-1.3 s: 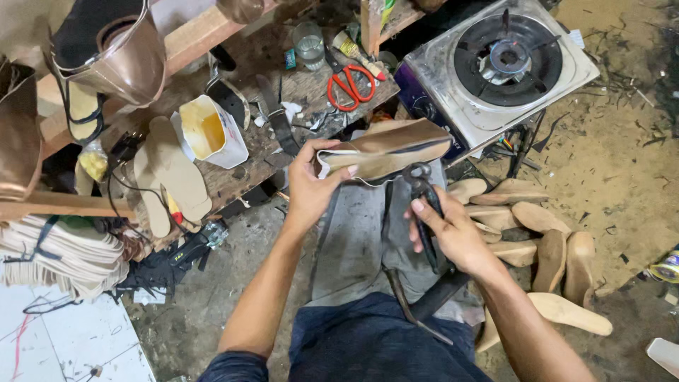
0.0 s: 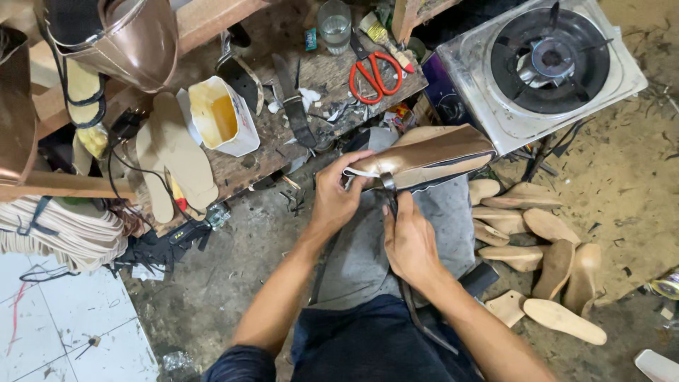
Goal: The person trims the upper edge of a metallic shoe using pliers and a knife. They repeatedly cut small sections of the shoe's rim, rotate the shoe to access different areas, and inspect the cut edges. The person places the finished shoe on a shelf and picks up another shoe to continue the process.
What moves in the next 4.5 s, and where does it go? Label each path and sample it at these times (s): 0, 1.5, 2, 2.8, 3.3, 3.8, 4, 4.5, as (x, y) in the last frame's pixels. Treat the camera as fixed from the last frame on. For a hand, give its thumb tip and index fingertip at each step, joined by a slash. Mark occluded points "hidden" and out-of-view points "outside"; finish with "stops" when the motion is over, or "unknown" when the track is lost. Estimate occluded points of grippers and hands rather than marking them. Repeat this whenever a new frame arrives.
metallic bronze shoe on a wooden last: (424, 158) (427, 177) (395, 169) (425, 176) (626, 38) (633, 18) (637, 62) (599, 63)
black lasting pliers: (392, 199) (377, 284) stops
left hand: (364, 175)/(369, 149) (360, 200)/(372, 177) (373, 187)/(378, 170) (408, 208)/(410, 178) (392, 210)/(406, 194) stops
right hand: (389, 209)/(399, 201) (497, 179)/(527, 158) (410, 247)/(433, 215) (418, 243)/(453, 212) (614, 94)/(645, 45) (615, 54)/(619, 36) (643, 60)/(661, 41) (599, 71)/(631, 38)

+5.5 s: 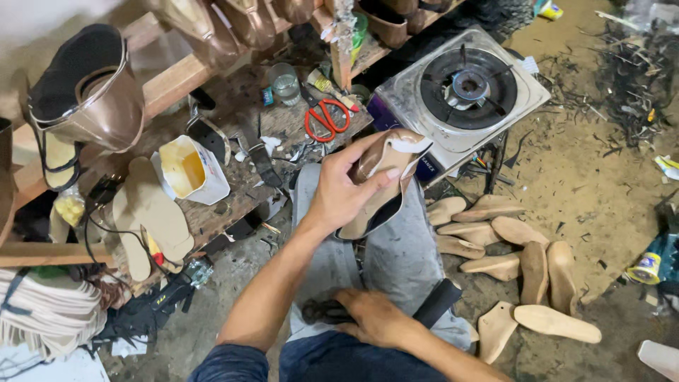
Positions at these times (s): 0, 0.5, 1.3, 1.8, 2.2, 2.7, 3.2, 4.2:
metallic bronze shoe on a wooden last: (382, 180) (394, 182) (392, 194) (397, 201) stops
black lasting pliers: (334, 311) (442, 222) (467, 211) (470, 230) (436, 229) (445, 213) (437, 201) (434, 201)
left hand: (392, 174)/(385, 134) (412, 174)/(416, 142) (411, 192)/(413, 158) (407, 220)/(421, 176) (409, 213)/(413, 171) (409, 211)/(428, 173) (411, 201)/(423, 163) (405, 191)/(410, 163)
right hand: (340, 323)/(337, 300) (416, 237)/(428, 228) (447, 218)/(459, 217) (472, 246)/(443, 235) (426, 229)/(420, 242) (444, 238)/(450, 224) (437, 223)/(452, 220) (461, 224)/(458, 210)

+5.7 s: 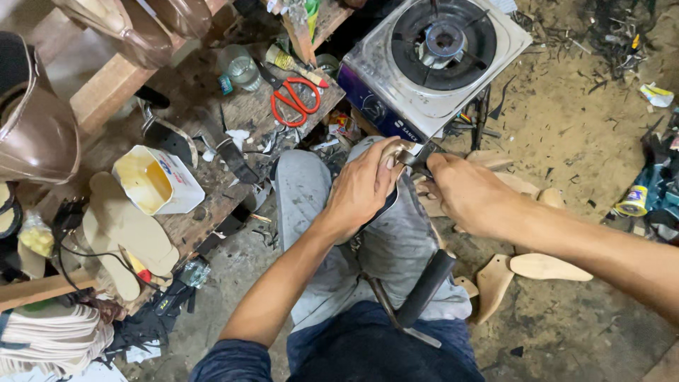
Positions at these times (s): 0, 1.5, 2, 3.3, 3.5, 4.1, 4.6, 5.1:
metallic bronze shoe on a wooden last: (384, 180) (369, 197) (358, 205) (367, 216) (367, 218) (368, 216) (362, 221) (349, 194)
black lasting pliers: (426, 161) (418, 187) (355, 297) stops
cobbler's hammer with black handle: (424, 290) (424, 290) (420, 304) (423, 209) (398, 197) (389, 224) (415, 278) (426, 299)
left hand: (389, 162)/(396, 140) (390, 160)/(402, 142) (351, 167)/(346, 128) (376, 187)/(373, 155) (375, 188)/(372, 150) (327, 159)/(377, 154) (366, 185)/(366, 165) (366, 200)/(354, 160)
right hand: (440, 193)/(439, 183) (409, 203)/(425, 190) (439, 294)/(415, 281) (400, 212)/(401, 197) (401, 215)/(404, 197) (400, 237)/(400, 221) (425, 286)/(420, 262) (425, 191)/(424, 182)

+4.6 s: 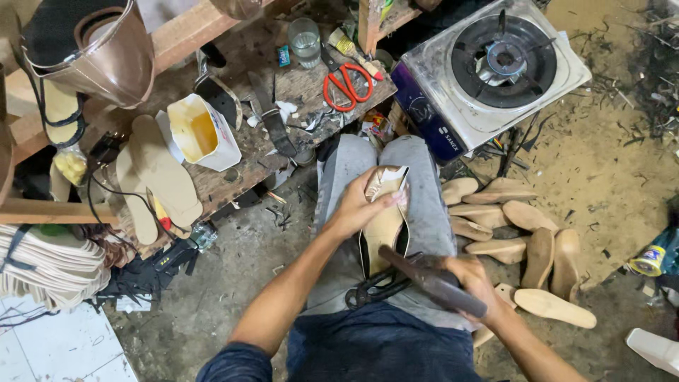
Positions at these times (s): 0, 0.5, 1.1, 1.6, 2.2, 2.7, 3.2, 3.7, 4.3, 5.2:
metallic bronze shoe on a wooden last: (384, 221) (393, 184) (537, 101) (571, 40) (447, 148) (400, 180) (363, 162) (385, 138) (375, 146) (380, 152)
black lasting pliers: (378, 289) (378, 289) (378, 289) (378, 289) (378, 289) (378, 289) (371, 284) (432, 209) (428, 122) (434, 121)
cobbler's hammer with black handle: (435, 282) (445, 305) stops
left hand: (396, 185)/(399, 166) (409, 194)/(406, 152) (370, 187)/(376, 169) (350, 195)/(358, 186) (375, 172)/(384, 159) (357, 158)/(375, 136) (357, 137)/(352, 99) (387, 126)/(376, 84) (371, 140)/(370, 101) (363, 138)/(357, 108)
right hand: (435, 296)/(434, 272) (455, 203)/(456, 194) (554, 127)/(544, 111) (566, 67)/(543, 51) (458, 198)/(477, 156) (413, 243)/(423, 203) (381, 280)/(377, 261) (425, 210)/(425, 207) (392, 134)/(409, 117) (381, 141)/(404, 120)

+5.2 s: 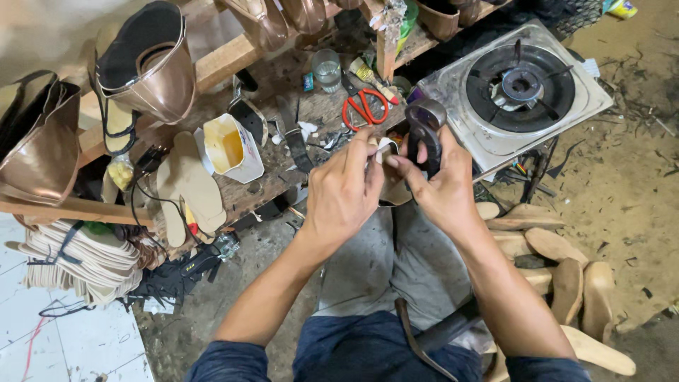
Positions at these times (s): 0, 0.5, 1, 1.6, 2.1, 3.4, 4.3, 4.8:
metallic bronze shoe on a wooden last: (390, 172) (386, 172) (400, 189) (392, 177) (392, 176) (392, 179) (394, 184) (385, 189)
black lasting pliers: (426, 143) (448, 183) (460, 237) (432, 210) (429, 182) (421, 182) (426, 193) (413, 197)
left hand: (376, 159)/(370, 131) (393, 172)/(388, 136) (402, 201)/(414, 167) (393, 183)/(397, 143) (402, 175)/(392, 137) (403, 183)/(400, 141) (386, 186)/(394, 127) (379, 188)/(388, 132)
right hand: (393, 162)/(415, 143) (424, 184)/(445, 178) (456, 239)/(428, 231) (414, 201)/(410, 210) (415, 197)/(435, 187) (442, 208)/(450, 190) (431, 215)/(446, 198) (448, 223)/(439, 205)

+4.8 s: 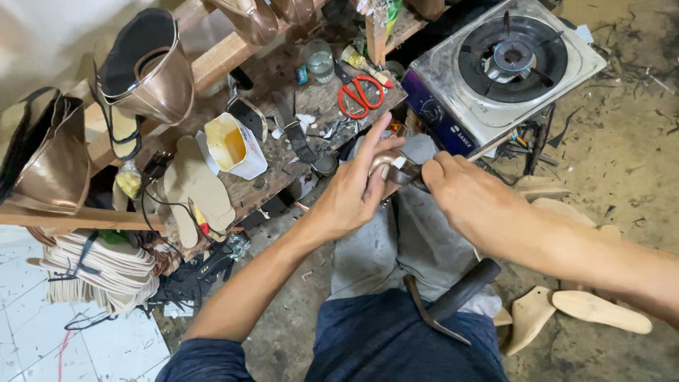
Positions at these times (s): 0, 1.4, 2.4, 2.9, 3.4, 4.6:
metallic bronze shoe on a wooden last: (386, 170) (377, 174) (386, 181) (375, 180) stops
black lasting pliers: (414, 175) (425, 168) (410, 208) (395, 206) (397, 220) (391, 221)
left hand: (380, 170)/(383, 114) (367, 174)/(365, 117) (372, 190)/(369, 134) (368, 187)/(370, 140) (362, 207)/(365, 149) (364, 201)/(366, 157)
right hand: (451, 199)/(441, 181) (395, 186)/(410, 169) (417, 233)/(413, 210) (411, 222)/(408, 213) (403, 241)/(415, 232) (392, 243)/(396, 230)

